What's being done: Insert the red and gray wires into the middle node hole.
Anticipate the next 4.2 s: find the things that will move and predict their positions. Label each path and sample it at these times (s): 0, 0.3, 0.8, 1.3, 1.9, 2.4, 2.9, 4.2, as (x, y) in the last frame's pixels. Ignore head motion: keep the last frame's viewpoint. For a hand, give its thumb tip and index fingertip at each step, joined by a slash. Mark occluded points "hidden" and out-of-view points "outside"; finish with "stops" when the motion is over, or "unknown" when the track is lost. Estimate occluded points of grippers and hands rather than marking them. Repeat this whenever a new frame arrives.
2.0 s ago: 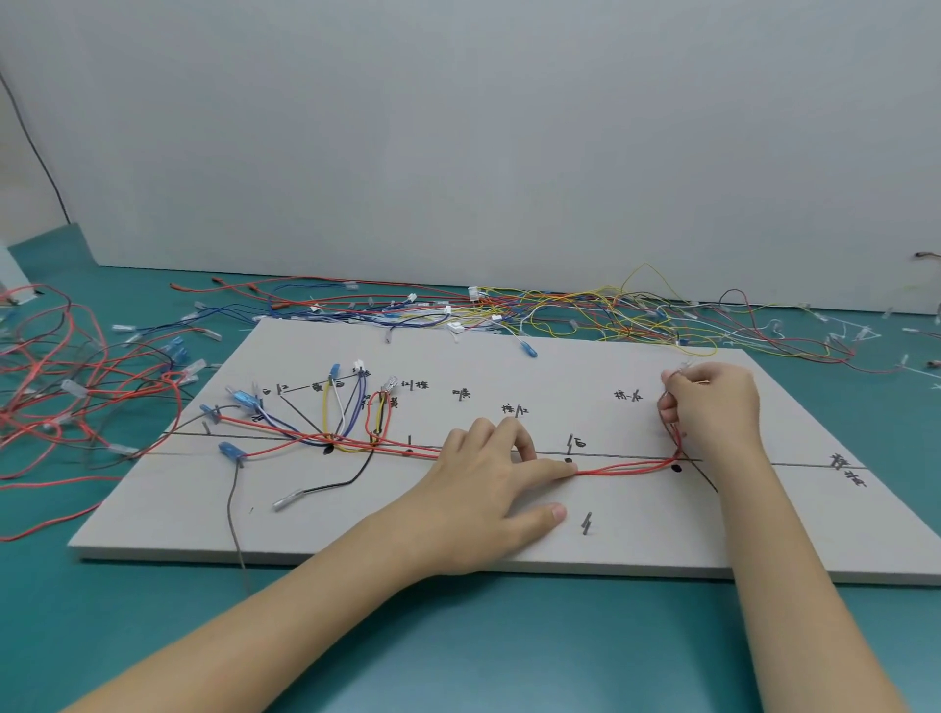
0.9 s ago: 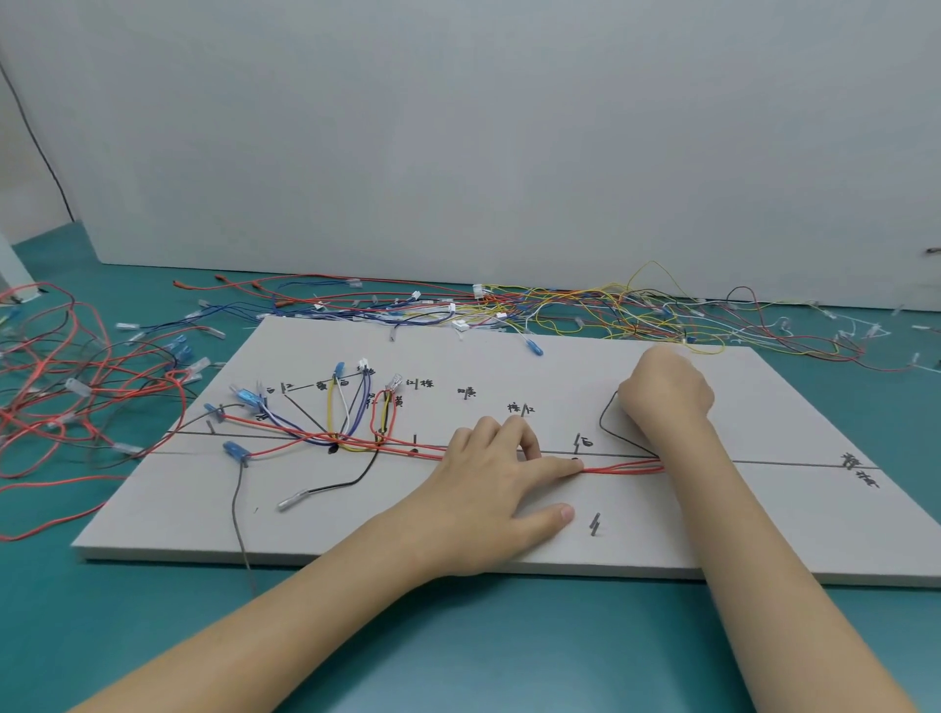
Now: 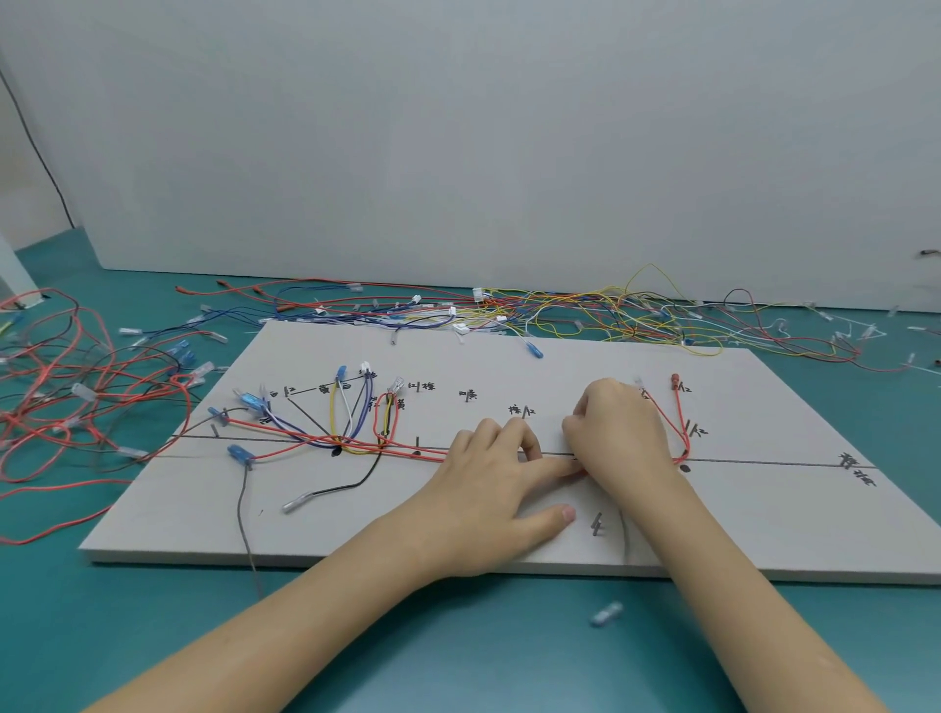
red and gray wire pair with white connector: (669, 425) (650, 372) (667, 407) (648, 469) (665, 430) (655, 407) (661, 455) (661, 456)
left hand: (572, 498)/(585, 452) (574, 499)/(587, 449) (572, 500)/(584, 451) (564, 393)/(563, 409) (627, 389)/(605, 385) (614, 369)/(614, 362) (668, 366)/(670, 364) (647, 378)/(649, 378)
right hand: (588, 413)/(586, 415) (604, 406)/(593, 391) (591, 406)/(588, 408) (593, 396)/(572, 392) (571, 396)/(561, 403) (593, 424)/(574, 413) (664, 385)/(658, 383) (661, 404)/(654, 408)

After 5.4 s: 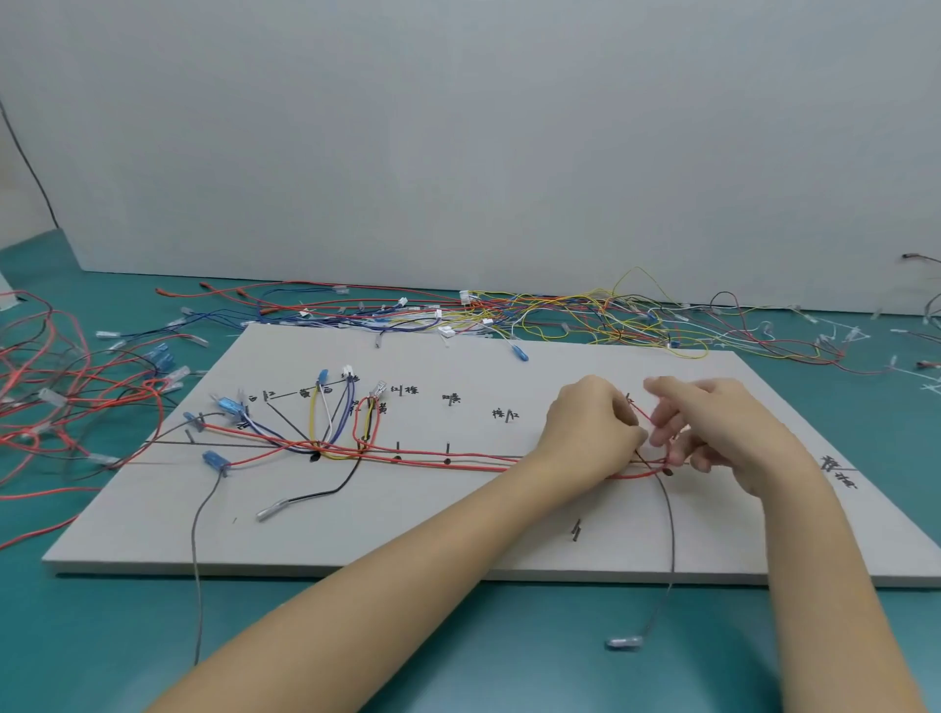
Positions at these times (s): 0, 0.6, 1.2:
red and gray wire pair with white connector: (647, 454) (659, 456) (692, 457)
left hand: (635, 430)/(637, 432) (646, 441)/(649, 447) (669, 451)/(673, 456)
right hand: (644, 383)/(652, 423) (667, 461)/(668, 464) (676, 434)/(682, 443)

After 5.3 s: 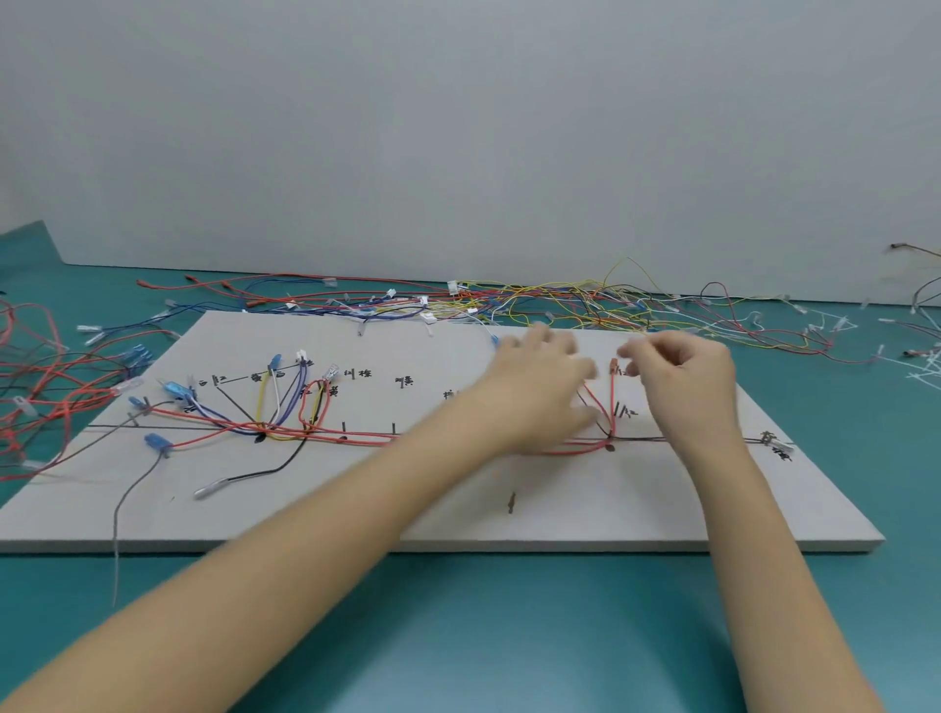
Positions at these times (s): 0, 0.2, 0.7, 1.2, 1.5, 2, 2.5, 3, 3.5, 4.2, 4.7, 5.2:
left hand: (584, 400)/(579, 372) (438, 374)/(409, 375) (331, 419)/(290, 417) (326, 426)/(311, 413) (317, 420)/(310, 409) (311, 433)/(307, 425) (371, 450)/(366, 443) (419, 455)/(411, 456) (426, 454)/(418, 453) (438, 447)/(429, 455) stops
right hand: (628, 340)/(616, 359) (520, 388)/(554, 424) (503, 413)/(529, 432) (503, 409)/(526, 433) (502, 406)/(524, 430) (501, 411)/(526, 432) (563, 438)/(591, 447) (604, 437)/(628, 456) (607, 437)/(632, 461) (615, 435)/(639, 463) (622, 437)/(643, 459) (618, 435)/(640, 466)

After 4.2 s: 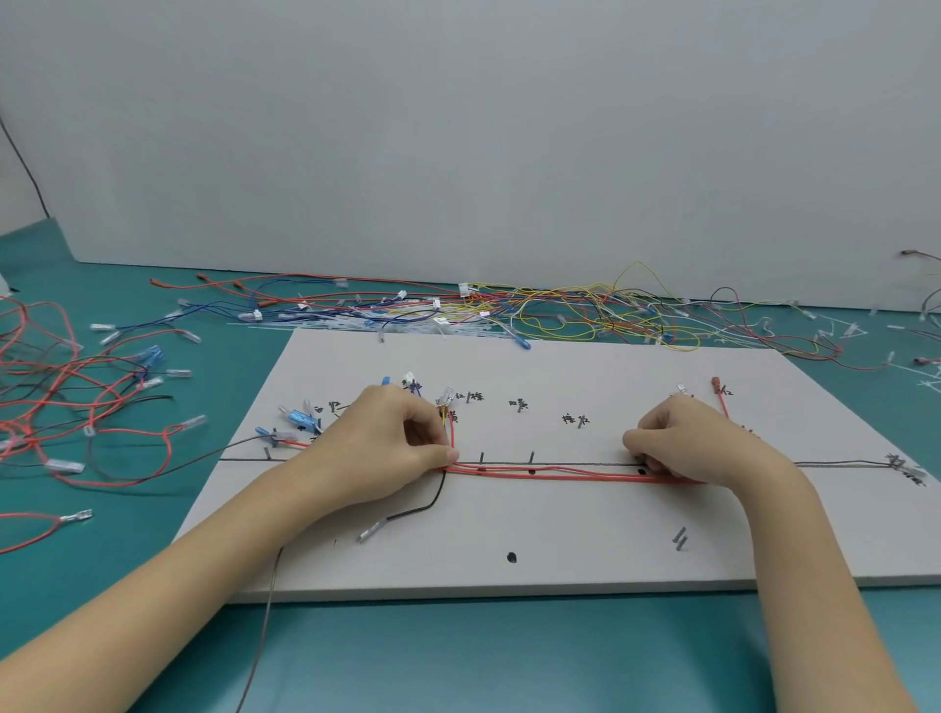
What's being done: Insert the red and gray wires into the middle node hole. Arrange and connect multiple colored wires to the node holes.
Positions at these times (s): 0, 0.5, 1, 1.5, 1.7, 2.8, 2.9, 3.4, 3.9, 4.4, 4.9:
yellow, red, purple and white wire bundle with connectors: hidden hidden hidden hidden hidden hidden hidden hidden (514, 311) (527, 257) (521, 310)
left hand: (455, 451)/(447, 459) (457, 452)/(449, 460) (454, 454)/(447, 460) (460, 452)/(444, 455) (461, 457)/(445, 456) (436, 392)/(426, 412) (445, 367)/(435, 381) (447, 327)/(453, 324) (459, 316)/(455, 314) (471, 158)/(489, 204) (491, 183)/(502, 250)
right hand: (630, 441)/(655, 469) (637, 442)/(659, 466) (633, 441)/(656, 473) (628, 437)/(666, 458) (621, 428)/(670, 436) (618, 424)/(652, 437) (617, 424)/(649, 440) (616, 424)/(644, 446) (618, 425)/(643, 445) (558, 315)/(557, 283) (529, 318)/(516, 328)

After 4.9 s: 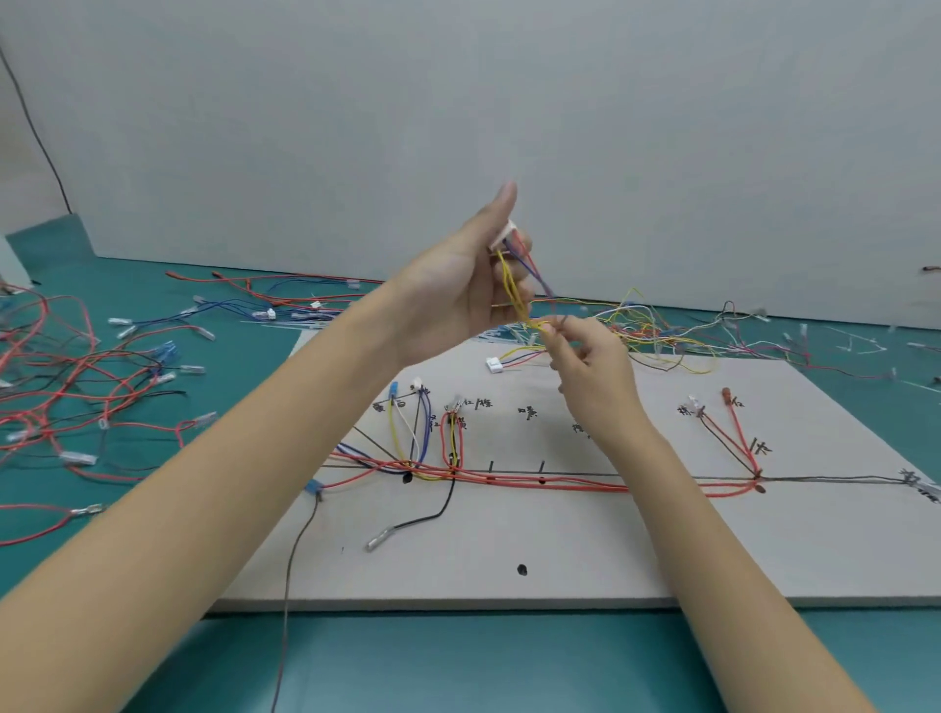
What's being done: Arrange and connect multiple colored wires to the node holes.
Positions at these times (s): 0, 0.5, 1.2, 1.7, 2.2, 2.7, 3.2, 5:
yellow, red, purple and white wire bundle with connectors: (535, 316) (608, 326) (643, 393) (640, 417) (613, 362) (467, 299) (490, 373) (509, 365)
left hand: (509, 189)/(518, 255) (570, 355)/(572, 320) (544, 314)/(519, 336) (533, 319)/(524, 290) (596, 458)/(603, 437) (464, 288)/(462, 297) (499, 365)/(510, 377) (536, 349)/(536, 354)
right hand: (542, 325)/(528, 334) (621, 318)/(589, 318) (639, 317)/(670, 363) (636, 319)/(604, 359) (625, 304)/(582, 315) (586, 389)/(579, 333) (598, 346)/(604, 341) (496, 308)/(484, 308)

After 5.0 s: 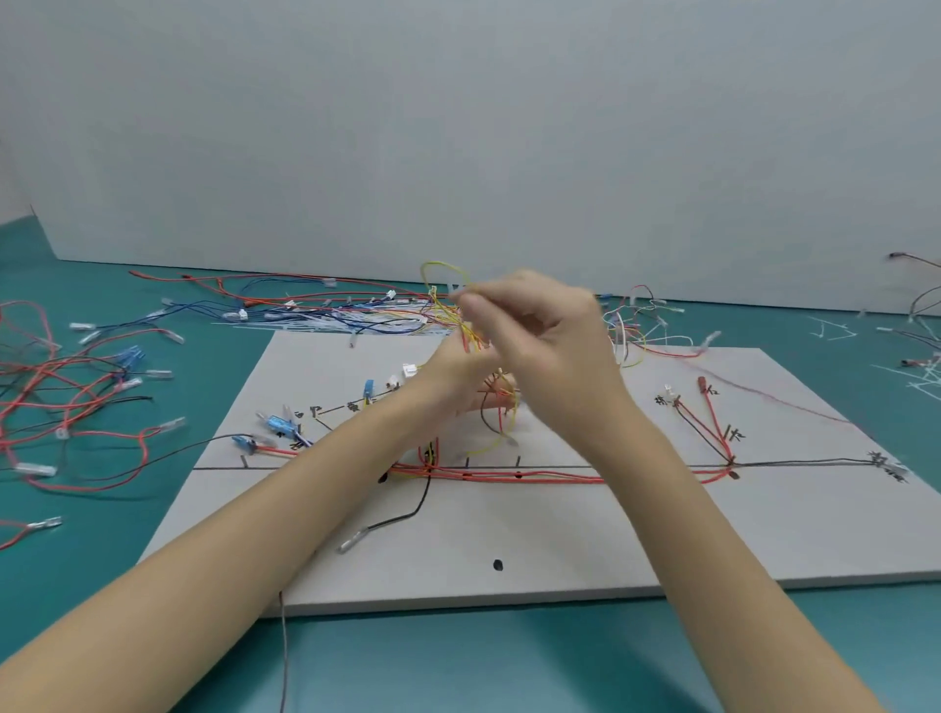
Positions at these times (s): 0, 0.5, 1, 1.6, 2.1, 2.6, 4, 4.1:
yellow, red, purple and white wire bundle with connectors: (482, 360) (457, 359) (454, 355) (457, 367) (473, 357) (421, 295) (448, 364) (453, 364)
left hand: (512, 343)/(511, 348) (458, 297)/(454, 346) (471, 319)/(496, 361) (494, 292)/(527, 358) (497, 371)/(472, 360) (437, 290)/(413, 295) (334, 318)/(330, 353) (356, 336)/(342, 348)
right hand: (465, 303)/(453, 303) (559, 323)/(533, 314) (554, 295)/(543, 308) (465, 416)/(435, 416) (531, 391)/(511, 361) (608, 358)/(602, 346) (574, 319)/(573, 295) (576, 319)/(573, 296)

